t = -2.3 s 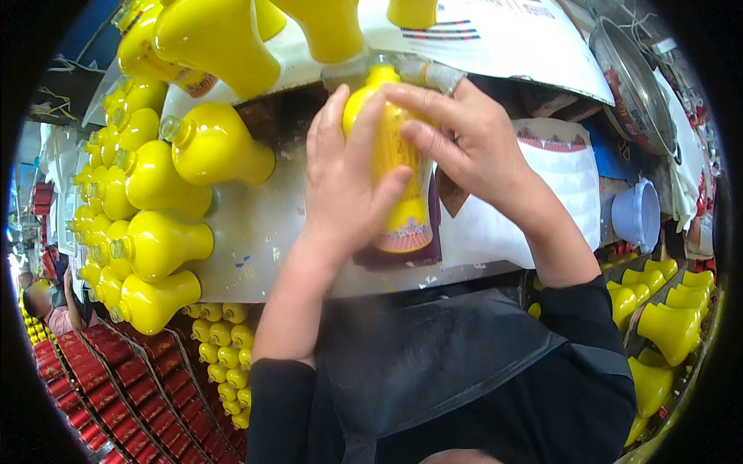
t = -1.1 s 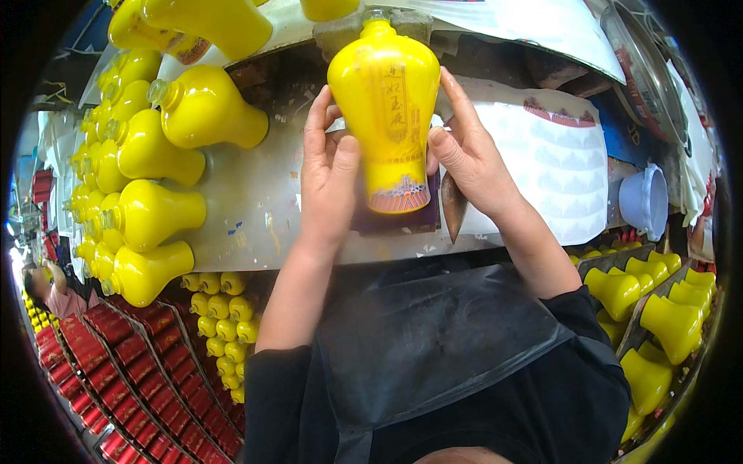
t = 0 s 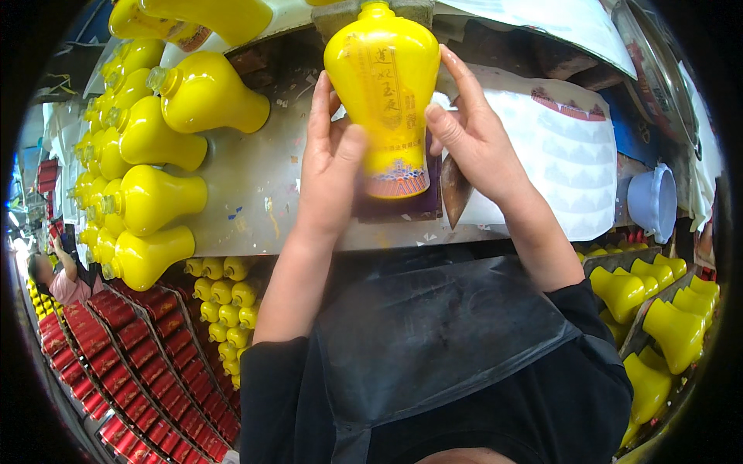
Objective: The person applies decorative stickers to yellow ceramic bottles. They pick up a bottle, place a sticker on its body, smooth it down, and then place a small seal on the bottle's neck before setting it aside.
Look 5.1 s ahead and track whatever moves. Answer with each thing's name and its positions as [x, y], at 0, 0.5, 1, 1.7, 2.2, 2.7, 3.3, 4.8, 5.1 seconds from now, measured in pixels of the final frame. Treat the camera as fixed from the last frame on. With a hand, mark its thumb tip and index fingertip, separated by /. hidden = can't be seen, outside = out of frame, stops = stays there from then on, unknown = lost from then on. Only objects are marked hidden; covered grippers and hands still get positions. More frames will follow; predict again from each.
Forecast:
brown flat scraper: [455, 191] [445, 175] [453, 183] [447, 189] [462, 153] [456, 136] [463, 138] [444, 193] [454, 190]
left hand: [363, 125]/[321, 76] [384, 123]/[378, 56] [361, 118]/[323, 60] [387, 133]/[327, 66] [396, 131]/[313, 56] unknown
right hand: [421, 119]/[443, 54] [403, 103]/[434, 34] [410, 116]/[437, 37] [408, 130]/[440, 45] [431, 80]/[418, 24] [399, 79]/[371, 34] [416, 96]/[388, 42] [410, 130]/[425, 82] [415, 122]/[423, 76]

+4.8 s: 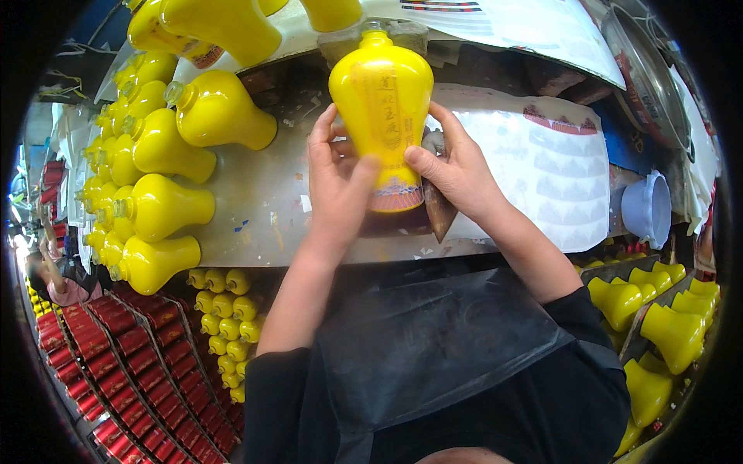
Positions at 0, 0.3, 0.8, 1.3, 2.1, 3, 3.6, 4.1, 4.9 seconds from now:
brown flat scraper: [439, 209] [448, 206] [438, 208] [443, 202] [440, 200] [447, 147] [445, 56] [399, 199] [447, 151]
left hand: [372, 155]/[336, 108] [367, 149]/[321, 105] [372, 146]/[331, 100] [361, 141]/[318, 97] [393, 159]/[327, 99] [400, 135]/[360, 58] [400, 133]/[347, 52] [355, 88]/[335, 64] [364, 129]/[322, 80]
right hand: [407, 149]/[422, 104] [411, 142]/[420, 99] [402, 141]/[413, 96] [416, 133]/[416, 92] [408, 133]/[420, 86] [392, 72]/[412, 58] [455, 21]/[434, 32] [431, 198]/[424, 195] [451, 160]/[451, 133]

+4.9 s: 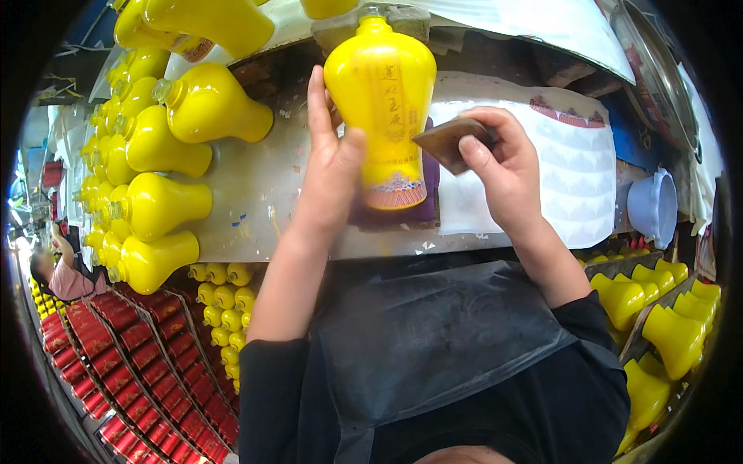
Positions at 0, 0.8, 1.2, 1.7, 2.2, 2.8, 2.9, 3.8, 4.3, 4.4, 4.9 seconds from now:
brown flat scraper: [450, 144] [389, 192] [382, 188] [385, 25] [397, 29] [395, 32] [395, 32] [402, 36] [382, 29] [383, 26] [375, 135]
left hand: [362, 121]/[317, 69] [348, 140]/[332, 89] [346, 136]/[327, 89] [401, 86]/[347, 34] [352, 50]/[353, 35] [355, 58]/[350, 34] [349, 59]/[343, 34] [364, 76]/[332, 32] [378, 63]/[330, 21] [372, 57]/[332, 20] [353, 46]/[343, 26]
right hand: [455, 153]/[455, 125] [424, 208]/[404, 205] [398, 181]/[373, 167] [389, 14]/outside [405, 14]/outside [403, 16]/outside [403, 17]/outside [400, 16]/outside [389, 14]/outside [392, 14]/outside [402, 182]/[395, 170]

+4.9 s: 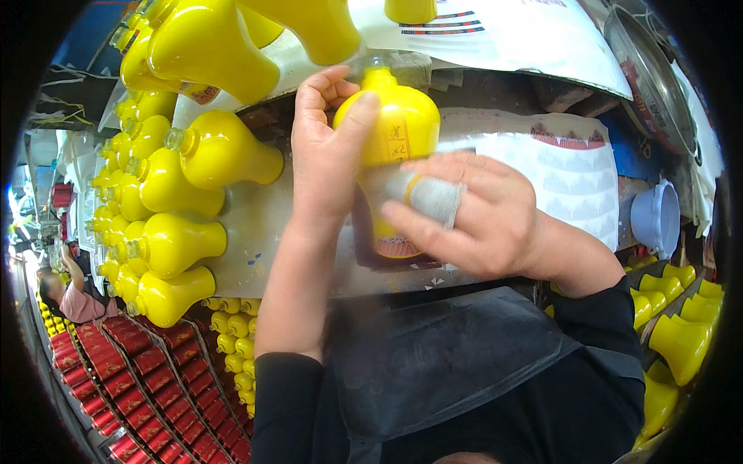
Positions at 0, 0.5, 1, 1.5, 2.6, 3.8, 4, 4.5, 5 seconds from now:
yellow bottle with decals: [390, 148] [397, 162] [388, 148] [390, 158] [394, 152] [382, 145] [374, 146] stops
brown flat scraper: [383, 188] [402, 88] [413, 135] [422, 182] [406, 82] [413, 191] [516, 197] [618, 210] [580, 143]
left hand: [358, 96]/[346, 73] [349, 114]/[346, 88] [306, 124]/[341, 95] [333, 116]/[358, 98] [418, 195]/[329, 135] [394, 225]/[363, 180] [391, 224]/[359, 181] [387, 227]/[343, 173] [391, 227]/[346, 173]
right hand: [409, 231]/[402, 222] [416, 71]/[403, 45] [408, 222]/[373, 222] [445, 198]/[434, 194] [415, 91]/[404, 62] [428, 229]/[418, 216] [442, 226]/[430, 210] [639, 179]/[639, 179] [662, 172]/[662, 188]

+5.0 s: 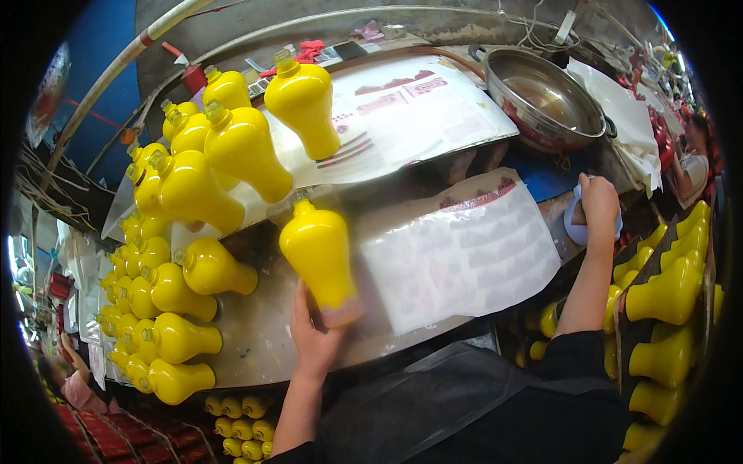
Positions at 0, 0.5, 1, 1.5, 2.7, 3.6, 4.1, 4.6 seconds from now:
brown flat scraper: [482, 197] [407, 163] [376, 148] [356, 148] [372, 142] [399, 212] [428, 300] [435, 331]
plain yellow bottle: [303, 104] [303, 104] [303, 104] [301, 106] [244, 301] stops
lotus flower decal: [344, 121] [344, 121] [344, 121] hidden [328, 131] [303, 178] [357, 341] [342, 373]
left hand: [346, 314]/[301, 277] [354, 319]/[305, 282] [284, 248]/[231, 212] [293, 65]/[276, 51] [229, 299]/[221, 286] [325, 178]/[314, 163] [358, 292]/[342, 274] [356, 328]/[346, 286]
right hand: [579, 172]/[588, 185] [379, 129]/[372, 122] [357, 123]/[356, 121] [347, 128]/[347, 124] [357, 118]/[360, 116] [357, 157]/[338, 147] [356, 274]/[357, 268] [359, 302]/[355, 293]

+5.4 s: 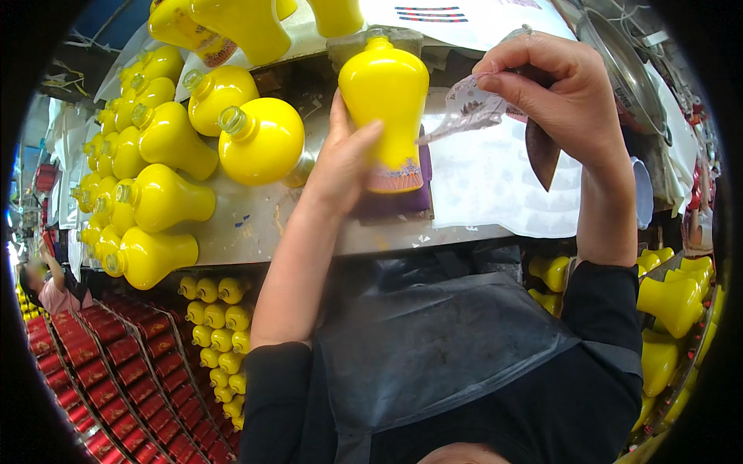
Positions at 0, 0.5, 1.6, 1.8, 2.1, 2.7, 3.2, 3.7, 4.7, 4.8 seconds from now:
brown flat scraper: [541, 151] [475, 148] [443, 145] [446, 154] [449, 167] [454, 188] [444, 200] stops
lotus flower decal: [467, 110] [409, 134] [392, 117] stops
left hand: [382, 124]/[354, 84] [369, 109]/[375, 82] [398, 145]/[360, 71] [398, 147]/[354, 71] [397, 146]/[356, 72] [378, 132]/[340, 94] [378, 132]/[338, 95] [379, 136]/[336, 96] [381, 136]/[362, 79] [383, 136]/[360, 78]
right hand: [486, 85]/[480, 76] [405, 96]/[404, 89] [401, 94]/[387, 59] [396, 107]/[379, 71] [398, 104]/[383, 62] [415, 139]/[427, 76] [411, 139]/[429, 82] [408, 144]/[430, 87] stops

